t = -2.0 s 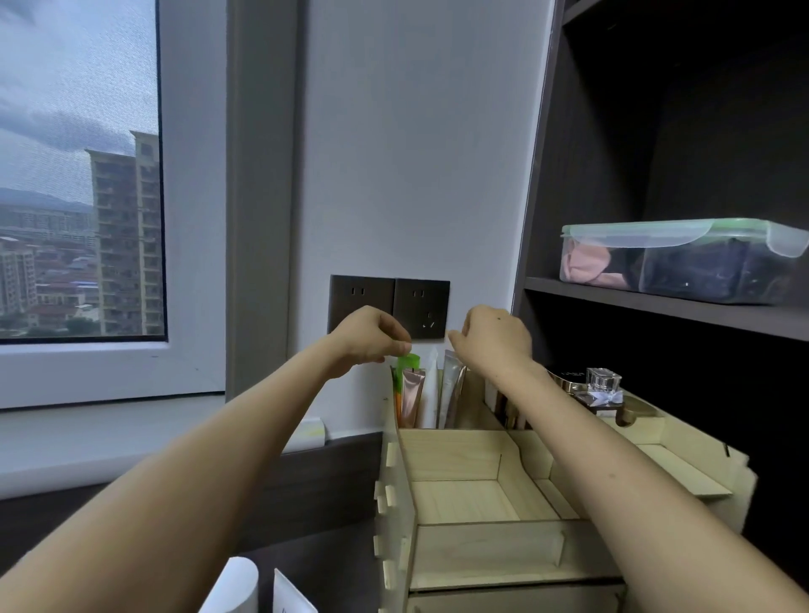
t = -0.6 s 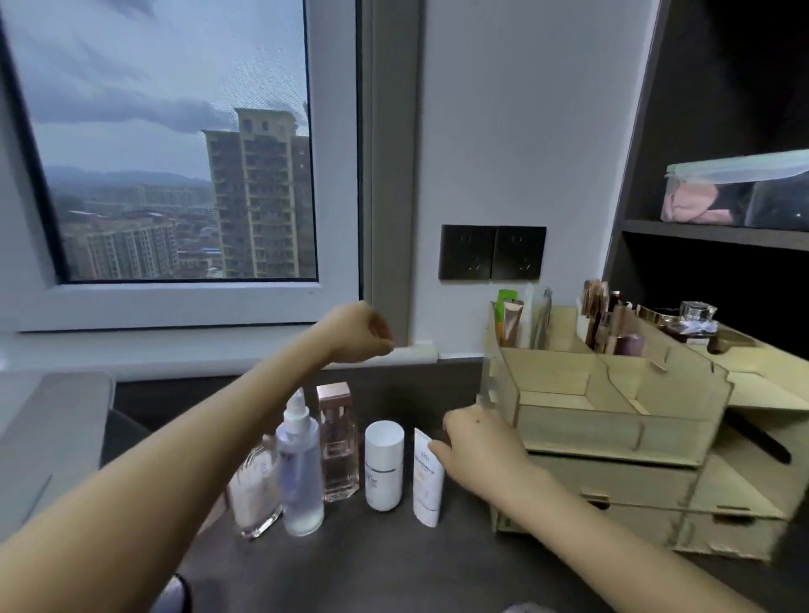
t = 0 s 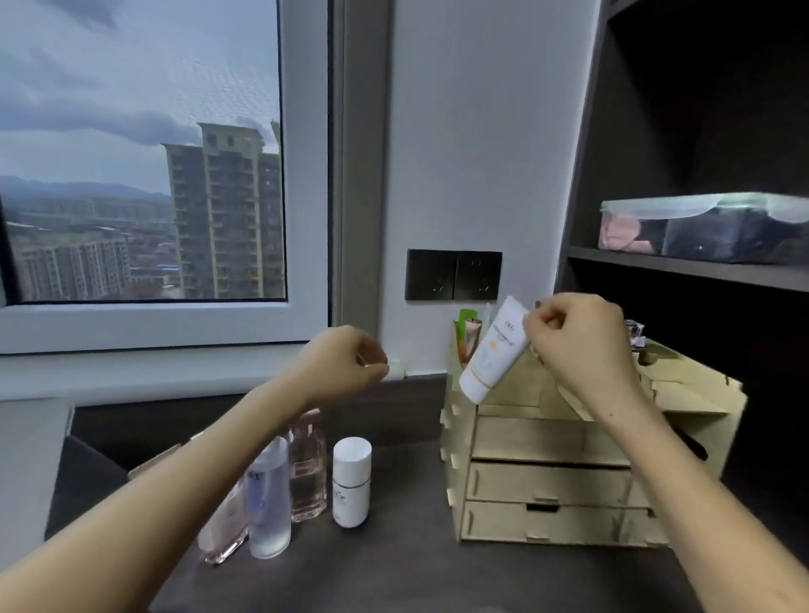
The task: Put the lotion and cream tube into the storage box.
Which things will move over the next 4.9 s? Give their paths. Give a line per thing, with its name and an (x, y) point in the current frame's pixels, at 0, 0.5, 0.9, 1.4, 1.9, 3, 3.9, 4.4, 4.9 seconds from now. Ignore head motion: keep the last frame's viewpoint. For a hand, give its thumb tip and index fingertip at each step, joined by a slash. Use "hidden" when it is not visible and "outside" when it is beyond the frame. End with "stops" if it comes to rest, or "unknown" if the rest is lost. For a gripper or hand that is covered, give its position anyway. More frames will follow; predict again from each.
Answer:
white cream tube: (496, 350) (513, 338) stops
pink tube with white cap: (152, 464) (152, 464) (152, 464) (152, 464) (152, 464) (149, 513) (552, 344) (539, 324) (525, 337)
left hand: (388, 361)/(386, 360) (457, 345)/(459, 349) (437, 345)/(440, 349) (279, 344)/(286, 344) outside (128, 465)/(138, 465) (493, 300)/(499, 299) (468, 323)/(472, 323) (474, 334)/(478, 338)
right hand: (538, 315)/(535, 335) (532, 309)/(525, 316) (525, 327)/(522, 334) (348, 399)/(346, 419) outside (253, 564)/(251, 557) (586, 294)/(583, 315) (555, 280)/(555, 301) (535, 302)/(538, 322)

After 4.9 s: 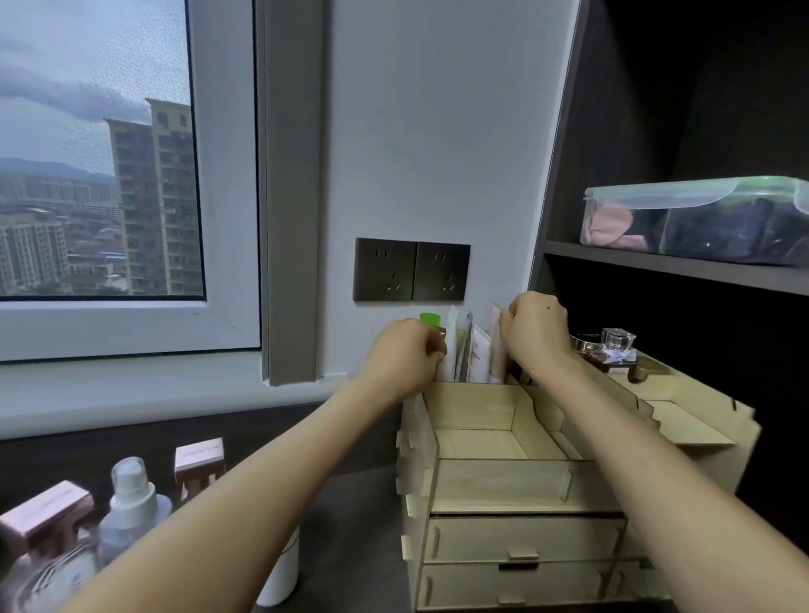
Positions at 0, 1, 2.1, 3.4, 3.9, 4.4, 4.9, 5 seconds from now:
white lotion bottle: (282, 569) (282, 569) (474, 338) (478, 327) (478, 338) (488, 328) (452, 333) (451, 337)
slim rose-gold tube: (431, 354) (431, 354) (431, 354) (431, 354) (431, 354) (432, 352) (395, 298) (390, 302)
left hand: (438, 346)/(443, 350) (226, 358)/(238, 359) (307, 378)/(317, 383) (455, 311)/(453, 290) (464, 304)/(461, 299) (446, 324)/(439, 328) (382, 232)/(380, 246) (383, 235)/(380, 248)
right hand: (510, 306)/(514, 330) (268, 513)/(285, 450) (466, 338)/(488, 291) (467, 319)/(478, 278) (467, 328)/(483, 291) (479, 316)/(500, 282) (451, 320)/(469, 286) (448, 323)/(461, 287)

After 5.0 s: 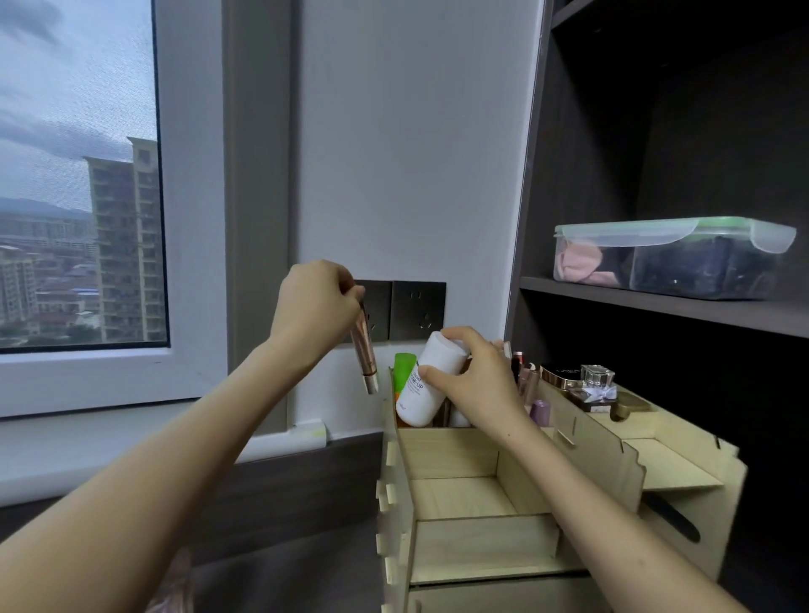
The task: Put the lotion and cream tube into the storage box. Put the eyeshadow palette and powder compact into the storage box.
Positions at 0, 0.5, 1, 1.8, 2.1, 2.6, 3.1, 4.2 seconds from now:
white lotion bottle: (429, 380) (420, 399) (419, 405) stops
slim rose-gold tube: (363, 348) (372, 362) (385, 339) (475, 368) (453, 387) (450, 399) stops
left hand: (355, 277)/(353, 290) (368, 290)/(365, 302) (377, 264)/(375, 277) (452, 313)/(455, 308) (438, 379)/(425, 381) (415, 371)/(416, 372) (214, 481)/(230, 478) unknown
right hand: (425, 366)/(437, 328) (405, 399)/(412, 357) (425, 384)/(426, 352) (465, 358)/(477, 370) (451, 371)/(457, 372) (454, 370)/(457, 373) (326, 542)/(318, 578) unknown

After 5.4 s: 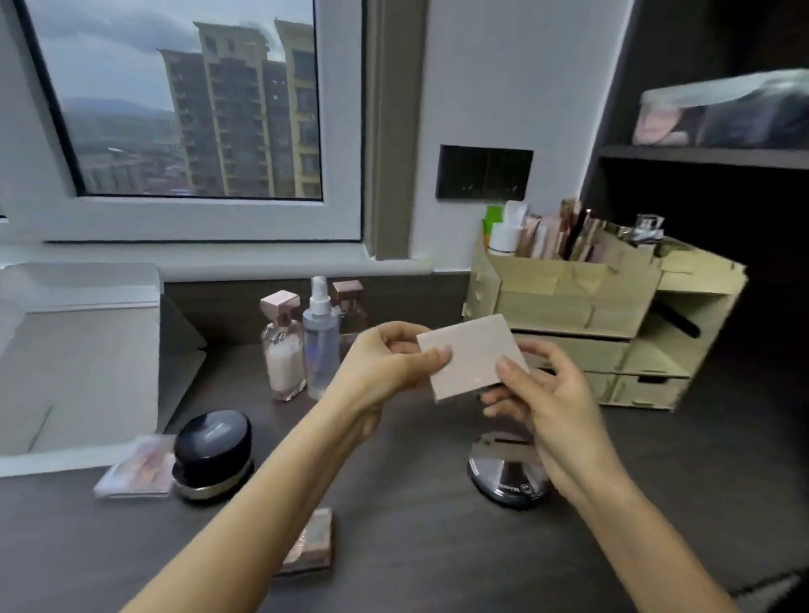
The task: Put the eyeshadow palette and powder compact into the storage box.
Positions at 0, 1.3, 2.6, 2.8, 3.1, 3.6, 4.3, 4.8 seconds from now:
cream rectangular palette: (471, 356) (683, 273) hidden hidden hidden hidden (685, 276) (685, 276)
brown eyeshadow palette: (305, 543) hidden (287, 543) (289, 528) (308, 526) (356, 464) (636, 356) (681, 246)
clear pink eyeshadow palette: (139, 468) (139, 468) (139, 468) (134, 470) (139, 469) (141, 428) (553, 314) (577, 284)
left hand: (449, 357)/(440, 343) (506, 301)/(512, 301) (164, 449)/(155, 440) (141, 487)/(119, 456) (168, 474)/(151, 464) (135, 421)/(119, 429) (532, 318)/(536, 319) (562, 289)/(563, 287)
right hand: (495, 361)/(504, 341) (704, 263)/(720, 263) (264, 587)/(256, 496) (264, 550)/(257, 485) (293, 555)/(298, 466) (332, 487)/(336, 439) (667, 347)/(634, 352) (708, 245)/(696, 241)

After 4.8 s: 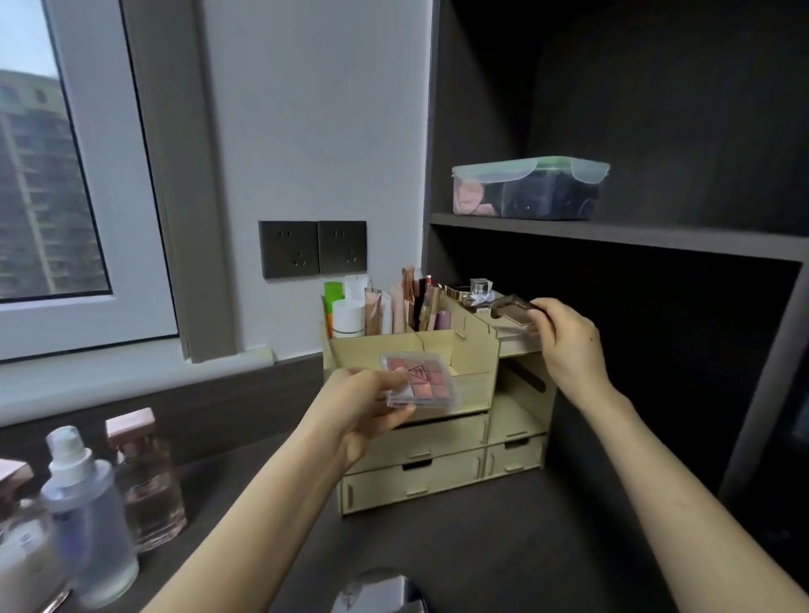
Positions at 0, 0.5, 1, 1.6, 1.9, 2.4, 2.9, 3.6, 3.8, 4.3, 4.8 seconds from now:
brown eyeshadow palette: (514, 311) (564, 301) (549, 308) (528, 306) (508, 315) (498, 314) stops
clear pink eyeshadow palette: (418, 380) (515, 319) (522, 331) (525, 329) (519, 333) stops
mirrored silver round compact: (378, 595) (378, 595) (378, 595) (378, 595) (378, 595) (378, 595) outside (513, 468) (524, 429) (508, 420) (503, 417)
left hand: (408, 381)/(411, 375) (514, 314)/(490, 289) (507, 314)/(482, 305) (520, 327)/(491, 324) (486, 312)/(469, 317) (413, 324)/(423, 313) (341, 398)/(363, 398) (361, 380)/(336, 381) (339, 377)/(335, 387) (337, 376)/(333, 394) (311, 394)/(312, 380)
right hand: (535, 310)/(525, 305) (584, 305)/(576, 298) (570, 308)/(564, 301) (547, 308)/(541, 298) (529, 319)/(517, 308) (526, 319)/(508, 309) outside/(361, 555) (492, 503)/(519, 458) (508, 456)/(537, 424) (515, 453)/(514, 431) (540, 450)/(514, 413)

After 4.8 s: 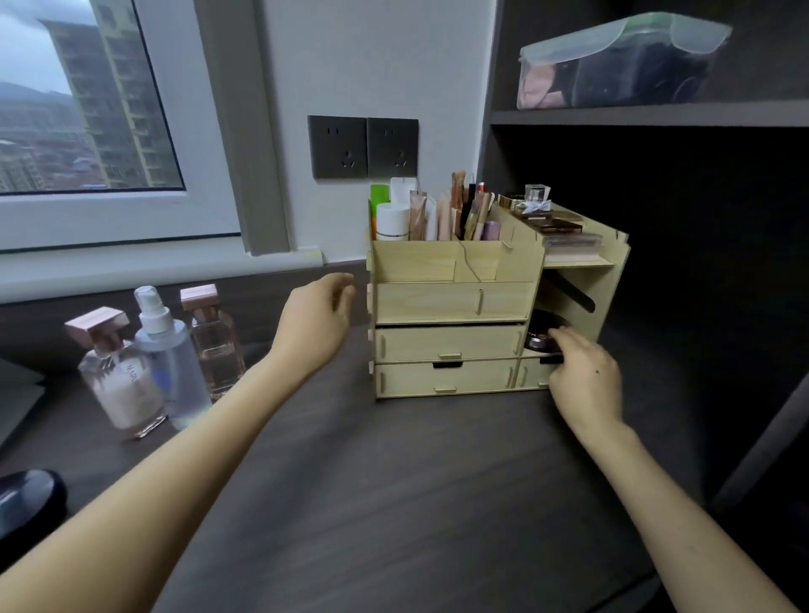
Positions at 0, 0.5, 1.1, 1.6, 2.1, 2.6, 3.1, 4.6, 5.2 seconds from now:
black round compact: (25, 506) (25, 506) (50, 491) (309, 475) (321, 475) (321, 475) (321, 475) (553, 317) (546, 308)
black compact with gold rim: (35, 560) (35, 560) (17, 548) (220, 440) (356, 396) (573, 339) (551, 327) hidden hidden
left hand: (347, 280)/(350, 271) outside (41, 585)/outside (227, 468)/(186, 402) (374, 416)/(337, 344) (386, 353)/(385, 331) (329, 375)/(339, 365) (318, 369)/(332, 364) (309, 372)/(321, 365)
right hand: (575, 365)/(554, 329) (180, 522)/(179, 483) outside/(52, 456) (282, 515)/(300, 448) (351, 432)/(349, 380) (569, 355)/(585, 327) (562, 355)/(559, 309) (543, 319)/(561, 292) (541, 321)/(543, 308)

